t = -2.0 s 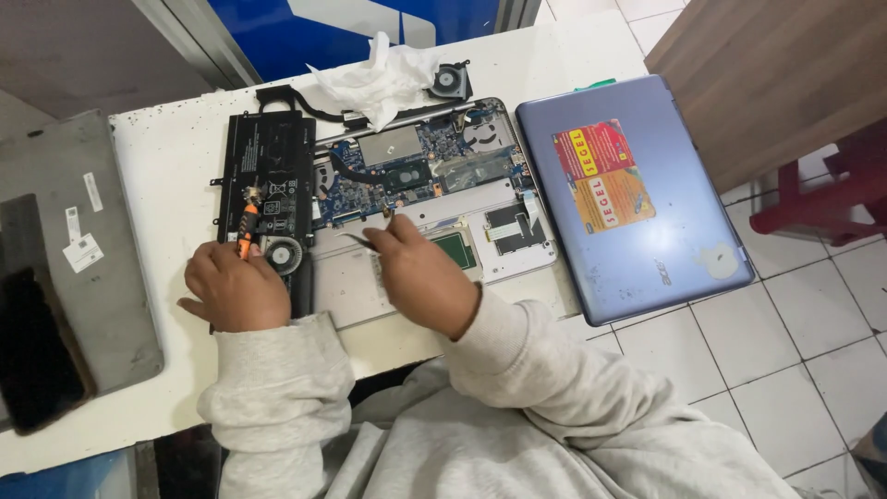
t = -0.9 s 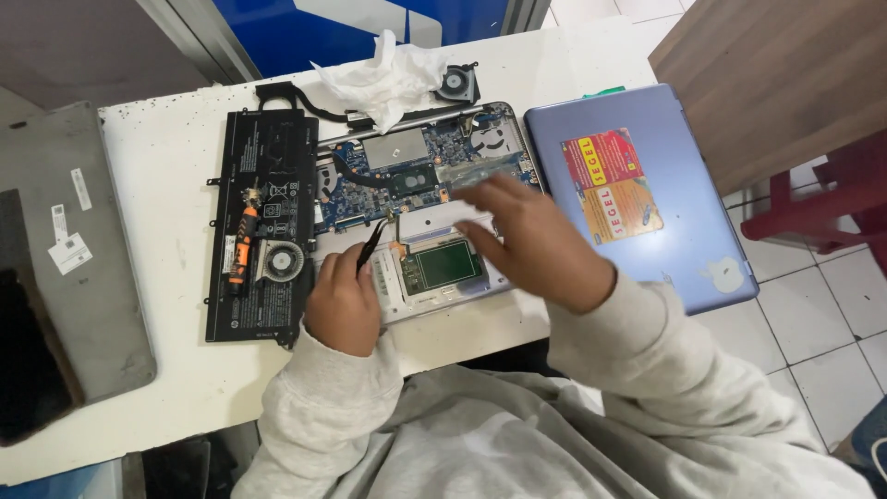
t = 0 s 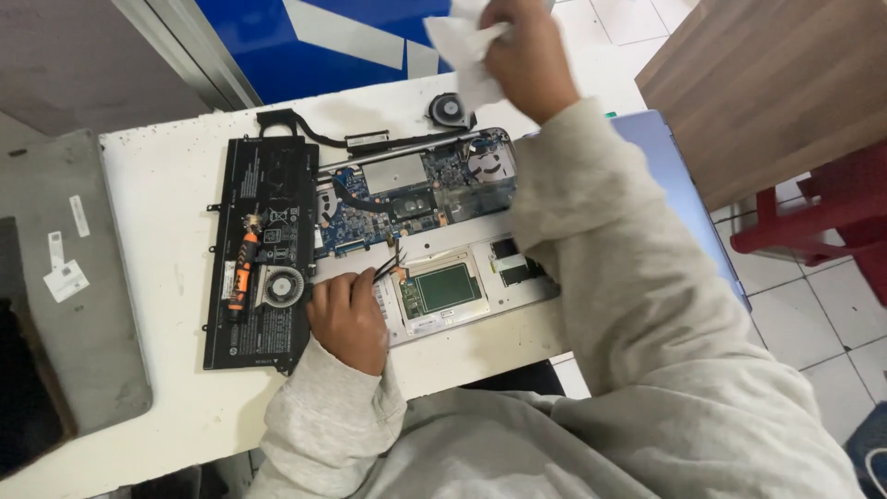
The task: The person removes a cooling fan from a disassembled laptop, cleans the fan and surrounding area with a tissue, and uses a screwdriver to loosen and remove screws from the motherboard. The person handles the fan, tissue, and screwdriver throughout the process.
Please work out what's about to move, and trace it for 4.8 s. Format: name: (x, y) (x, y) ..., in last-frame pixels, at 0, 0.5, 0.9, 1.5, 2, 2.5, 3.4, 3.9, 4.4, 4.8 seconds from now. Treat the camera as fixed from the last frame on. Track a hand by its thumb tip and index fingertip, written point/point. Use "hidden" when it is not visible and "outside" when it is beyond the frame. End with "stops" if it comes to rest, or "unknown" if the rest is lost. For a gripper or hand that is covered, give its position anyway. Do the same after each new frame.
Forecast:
crumpled white tissue: (466, 49) (484, 172) (479, 167) (511, 149) (523, 140) (509, 152) (532, 116) (532, 144) (530, 79) (528, 93)
right hand: (511, 54)/(486, 32) (495, 188)/(479, 173) (488, 177)/(476, 173) (520, 171)/(516, 173) (523, 169)/(520, 171) (534, 164)/(522, 168) (558, 125)/(536, 112) (545, 142)/(531, 147) (543, 86)/(543, 86) (543, 94)/(561, 103)

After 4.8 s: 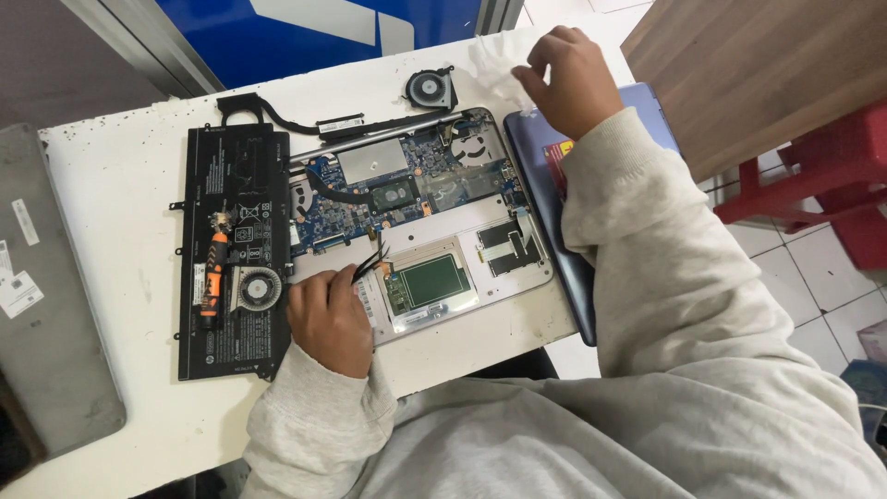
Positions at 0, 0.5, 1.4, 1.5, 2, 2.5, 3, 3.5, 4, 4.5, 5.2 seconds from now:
black curved tweezers: (369, 263) (386, 268) (385, 258) (382, 258) (250, 259) (288, 285) (288, 285) (288, 285) hidden hidden hidden
orange and black screwdriver: (215, 268) (215, 268) (215, 256) (217, 252) (200, 239) (228, 256) (381, 270) (458, 257) (454, 256) (452, 254) (491, 230)
black laptop battery: (236, 252) (236, 252) (236, 252) (236, 252) (236, 252) (236, 252) (236, 252) (229, 227) (225, 221) (181, 239) (182, 259)
left hand: (345, 283)/(351, 266) (380, 292)/(377, 267) (231, 273)/(196, 259) (232, 272)/(203, 261) (206, 265)/(192, 258) (230, 278)/(222, 268) (380, 286)/(370, 276) (291, 238)/(195, 205) (275, 229)/(186, 200) (226, 243)/(127, 239) (321, 208)/(308, 188)
right hand: (517, 67)/(535, 77) (451, 289)/(443, 277) (394, 272)/(392, 263) (391, 271)/(385, 259) (295, 290)/(275, 280) (441, 228)/(433, 211) (410, 295)/(404, 255) (449, 248)/(434, 254) (440, 251)/(432, 257) (437, 250)/(430, 256) (483, 239)/(501, 245)

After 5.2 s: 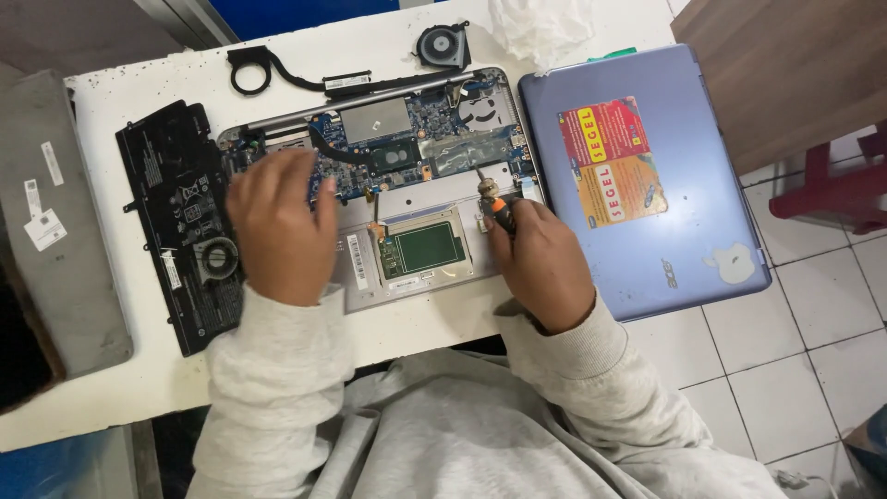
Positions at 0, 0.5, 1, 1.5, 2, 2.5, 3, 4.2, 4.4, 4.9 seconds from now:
orange and black screwdriver: (502, 213) (524, 225) (531, 231) (528, 232) (530, 231) (531, 232) (529, 231) (420, 227) (417, 227) (414, 233)
left hand: (328, 181)/(315, 160) (492, 164)/(489, 131) (490, 157)/(496, 136) (487, 155)/(496, 137) (489, 154)/(497, 137) (489, 158)/(499, 142) (489, 158)/(495, 141) (405, 188)/(425, 209) (397, 191)/(419, 209) (401, 205)/(417, 213)
right hand: (494, 222)/(513, 230) (509, 227)/(522, 210) (515, 232)/(526, 215) (513, 233)/(525, 214) (518, 234)/(525, 223) (517, 230)/(524, 224) (516, 235)/(523, 229) (485, 196)/(482, 157) (492, 177)/(496, 127) (481, 180)/(492, 133)

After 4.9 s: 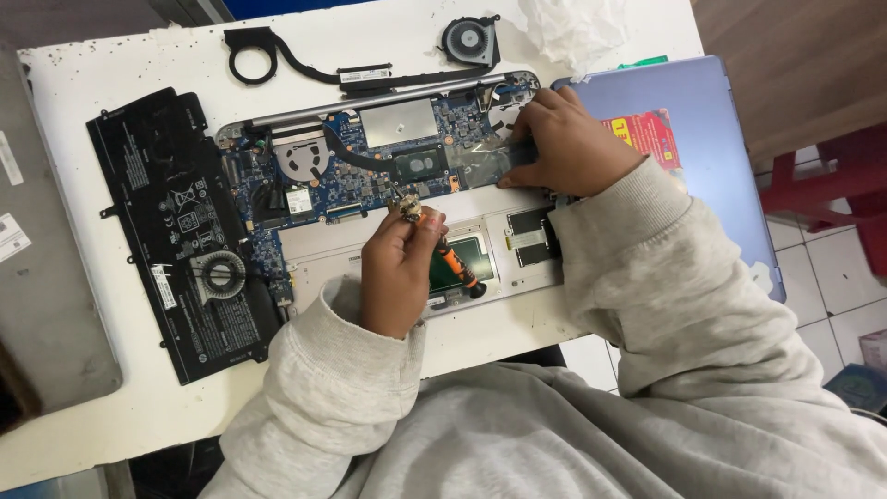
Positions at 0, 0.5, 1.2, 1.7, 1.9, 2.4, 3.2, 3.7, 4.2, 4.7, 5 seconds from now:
orange and black screwdriver: (443, 249) (447, 245) (454, 246) (455, 246) (454, 246) (456, 248) (455, 246) (454, 244) (445, 237) (454, 245) (479, 245)
left hand: (433, 220)/(445, 227) (441, 222)/(449, 227) (451, 219)/(453, 222) (452, 221)/(451, 222) (451, 219)/(451, 222) (452, 222)/(452, 224) (450, 221)/(450, 224) (449, 220)/(450, 221) (433, 214)/(446, 217) (441, 222)/(465, 230) (459, 234)/(486, 250)
right hand: (505, 188)/(517, 140) (505, 189)/(518, 140) (512, 183)/(524, 137) (511, 182)/(525, 138) (510, 184)/(524, 138) (510, 185)/(524, 140) (509, 184)/(519, 141) (509, 185)/(517, 134) (503, 174)/(502, 135) (473, 278)/(475, 225) (496, 284)/(503, 249)

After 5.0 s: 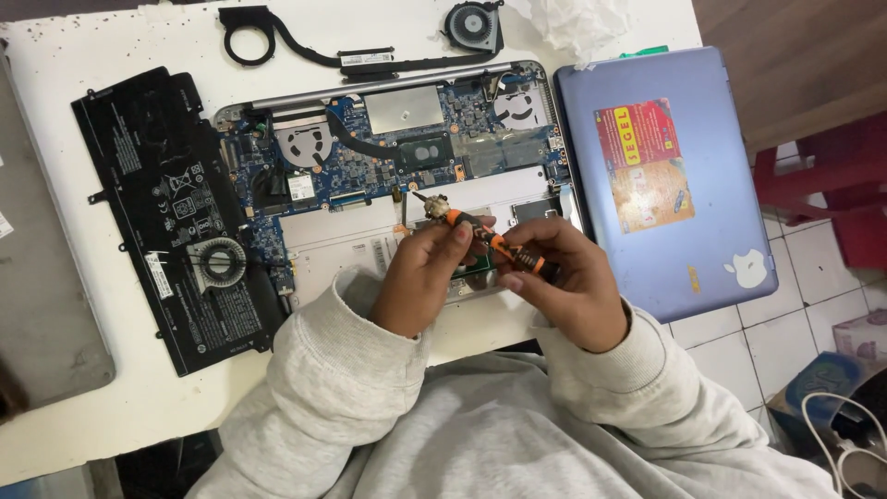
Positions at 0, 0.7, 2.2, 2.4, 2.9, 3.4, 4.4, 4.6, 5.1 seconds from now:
orange and black screwdriver: (488, 238) (516, 90) (483, 35) (489, 39) (481, 40) (474, 46) (469, 54) (470, 60) (459, 44)
left hand: (470, 228)/(494, 244) (486, 238)/(463, 196) (475, 89)/(479, 38) (467, 79)/(477, 65) (477, 79)/(471, 76) (469, 84)/(465, 78) (473, 80)/(467, 69) (476, 71)/(459, 79) (458, 62)/(447, 69)
right hand: (504, 278)/(511, 243) (524, 78)/(518, 83) (479, 74)/(476, 46) (462, 73)/(480, 30) (460, 53)/outside (478, 36)/outside (485, 34)/outside (475, 16)/outside (462, 27)/outside

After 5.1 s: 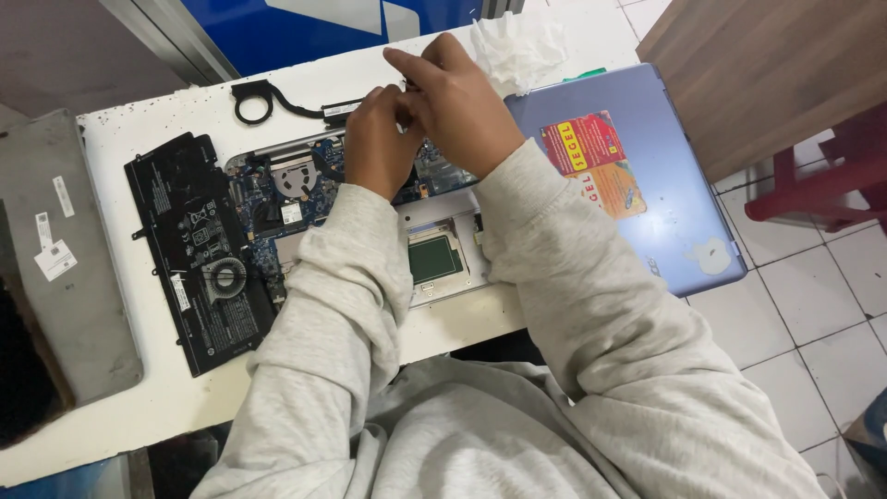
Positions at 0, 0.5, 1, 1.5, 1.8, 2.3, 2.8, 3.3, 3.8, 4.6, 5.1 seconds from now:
orange and black screwdriver: (413, 100) (415, 104) (424, 113) (418, 111) (423, 93) (439, 86) (450, 78) (445, 83) (492, 75) (598, 61) (591, 65)
left hand: (419, 114)/(409, 120) (423, 118)/(421, 120) (428, 121)/(414, 126) (426, 124)/(411, 127) (418, 129)/(423, 121) (409, 140)/(409, 134) (385, 115)/(392, 110) (408, 122)/(409, 97) (444, 136)/(426, 86) (499, 171)/(499, 132) (496, 177)/(496, 137)
right hand: (409, 88)/(393, 51) (417, 83)/(396, 60) (426, 85)/(397, 68) (430, 93)/(397, 55) (418, 98)/(402, 67) (448, 46)/(453, 51) (466, 36)/(472, 37) (464, 34)/(470, 31) (493, 47)/(493, 50) (615, 36)/(607, 43) (597, 41)/(591, 50)

